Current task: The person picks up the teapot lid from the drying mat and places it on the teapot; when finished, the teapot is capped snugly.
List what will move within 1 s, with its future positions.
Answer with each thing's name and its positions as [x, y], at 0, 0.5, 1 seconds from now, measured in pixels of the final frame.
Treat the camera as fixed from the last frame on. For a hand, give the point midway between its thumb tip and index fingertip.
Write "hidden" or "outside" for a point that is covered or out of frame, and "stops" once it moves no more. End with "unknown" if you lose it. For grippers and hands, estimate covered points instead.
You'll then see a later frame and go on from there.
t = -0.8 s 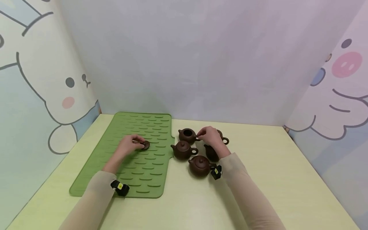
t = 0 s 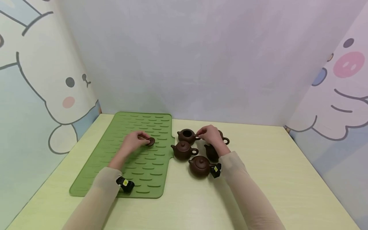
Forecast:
small brown clay teapot lid: [151, 141] [167, 133] [179, 130]
left hand: [148, 140] [165, 132] [178, 129]

